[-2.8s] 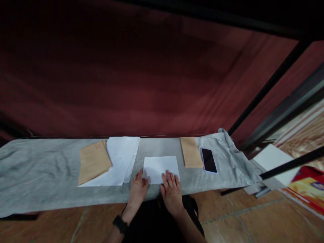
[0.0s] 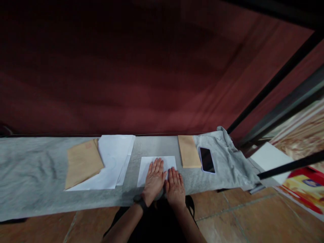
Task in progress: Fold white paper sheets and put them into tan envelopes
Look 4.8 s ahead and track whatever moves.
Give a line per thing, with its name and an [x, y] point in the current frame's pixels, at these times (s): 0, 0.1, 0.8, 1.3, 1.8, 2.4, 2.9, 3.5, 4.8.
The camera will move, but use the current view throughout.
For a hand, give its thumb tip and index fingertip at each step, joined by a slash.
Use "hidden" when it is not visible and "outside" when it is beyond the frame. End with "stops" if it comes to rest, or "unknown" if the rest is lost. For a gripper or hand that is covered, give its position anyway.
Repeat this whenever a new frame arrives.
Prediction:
left hand: [164, 173]/[163, 162] [162, 169]/[160, 159] [156, 169]/[152, 159] [149, 173]/[144, 162] [149, 173]/[144, 163] [144, 176]/[141, 166] unknown
right hand: [168, 181]/[170, 170] [167, 182]/[169, 170] [165, 168]/[167, 158] [164, 172]/[168, 162] [171, 188]/[173, 176] [157, 196]/[161, 181] [159, 195]/[160, 181] [165, 192]/[157, 179] [165, 197]/[156, 184]

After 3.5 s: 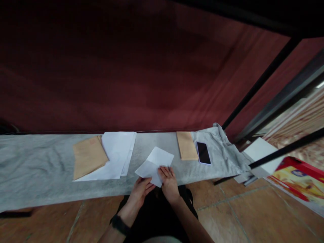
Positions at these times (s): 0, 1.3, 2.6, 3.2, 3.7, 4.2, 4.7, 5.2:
folded white paper sheet: [155, 165] [157, 168] [157, 168] [159, 164] [159, 164] [159, 161] stops
left hand: [151, 179]/[148, 176] [162, 161]/[164, 154] [142, 181]/[153, 175] [148, 180]/[153, 174] [144, 175]/[149, 173] [146, 171]/[148, 167] [147, 164]/[146, 157] [147, 164]/[147, 157]
right hand: [166, 181]/[158, 170] [166, 185]/[157, 174] [171, 177]/[164, 169] [174, 182]/[166, 174] [173, 177]/[167, 172] [172, 171]/[167, 169] [171, 164]/[170, 157] [160, 171]/[160, 161]

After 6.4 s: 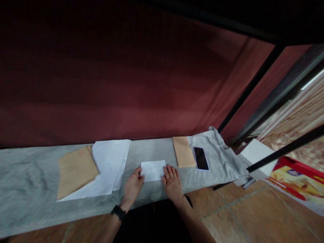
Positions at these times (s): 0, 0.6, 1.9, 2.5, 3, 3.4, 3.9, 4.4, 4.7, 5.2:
left hand: [142, 176]/[142, 171] [140, 177]/[141, 170] [146, 174]/[145, 165] [147, 167]/[148, 163] [147, 176]/[143, 164] [145, 174]/[147, 160] [155, 181]/[157, 169] [151, 175]/[149, 167] [149, 169]/[152, 163] [146, 176]/[148, 177]
right hand: [163, 177]/[164, 168] [150, 181]/[152, 172] [159, 179]/[159, 169] [157, 177]/[156, 166] [167, 170]/[166, 164] [170, 177]/[168, 173] [158, 178]/[159, 168] [163, 177]/[166, 166] [163, 177]/[166, 166] [160, 177]/[160, 166]

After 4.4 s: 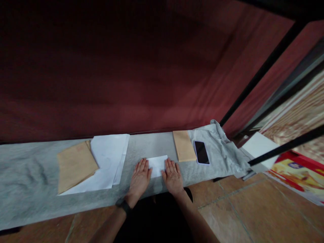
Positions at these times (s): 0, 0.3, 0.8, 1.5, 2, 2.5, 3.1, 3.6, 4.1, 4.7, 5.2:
left hand: [150, 170]/[148, 161] [149, 164]/[152, 158] [145, 170]/[147, 171] [159, 174]/[160, 168] [161, 173]/[162, 162] [157, 170]/[156, 159] [156, 170]/[154, 160] [166, 170]/[166, 161] [161, 161]/[165, 156] [163, 154]/[166, 153] [157, 163]/[157, 159]
right hand: [163, 172]/[166, 161] [163, 171]/[166, 161] [159, 172]/[159, 161] [159, 186]/[157, 176] [160, 186]/[157, 177] [160, 187]/[157, 176] [159, 190]/[158, 178] [159, 193]/[159, 181] [162, 193]/[159, 180] [169, 177]/[168, 167] [160, 182]/[157, 172]

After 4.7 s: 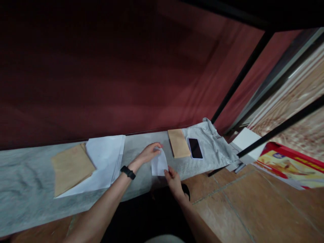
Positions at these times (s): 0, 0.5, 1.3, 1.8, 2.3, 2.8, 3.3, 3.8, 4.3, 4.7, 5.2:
folded white paper sheet: [159, 163] [154, 160] [147, 163] [147, 163] [146, 163] [145, 164] [143, 165] [147, 162] stops
tan envelope: [72, 169] [72, 169] [72, 169] [72, 169] [72, 169] [72, 169] [72, 169] [70, 168] [71, 170] [122, 169] [128, 174]
left hand: [159, 151]/[162, 150] [153, 160]/[153, 156] [155, 164]/[154, 156] [152, 162]/[151, 154] [156, 181]/[157, 170] [156, 190]/[157, 176] [133, 183]/[135, 171] [75, 180]/[62, 184] [64, 182]/[56, 189] [124, 182]/[118, 185] [140, 186]/[138, 188]
right hand: [165, 171]/[164, 163] [157, 177]/[154, 168] [153, 184]/[150, 175] [153, 185]/[149, 176] [154, 172]/[150, 165] [145, 164]/[141, 158] [144, 169]/[140, 160] [144, 179]/[142, 169] [144, 177]/[141, 169] [137, 174]/[132, 174] [145, 173]/[143, 172]

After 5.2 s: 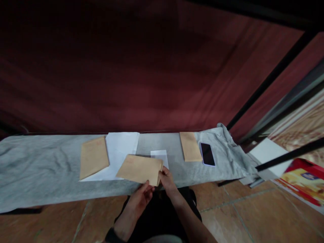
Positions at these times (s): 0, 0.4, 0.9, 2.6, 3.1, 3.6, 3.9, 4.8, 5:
folded white paper sheet: [159, 159] [159, 159] [159, 159] [159, 159] [159, 159] [159, 159] [159, 159] [161, 162] [169, 165]
tan envelope: [141, 169] [148, 179] [150, 181] [155, 182] [162, 193] [158, 184] [143, 174] [137, 172] [138, 173]
left hand: [151, 183]/[149, 185] [155, 188]/[157, 165] [152, 189]/[160, 169] [149, 189]/[157, 170] [157, 205]/[166, 183] [153, 190]/[164, 175] [141, 180]/[145, 162] [134, 180]/[140, 162] [136, 181]/[144, 162]
right hand: [157, 171]/[154, 170] [165, 177]/[162, 176] [170, 177]/[169, 175] [176, 178]/[172, 181] unknown

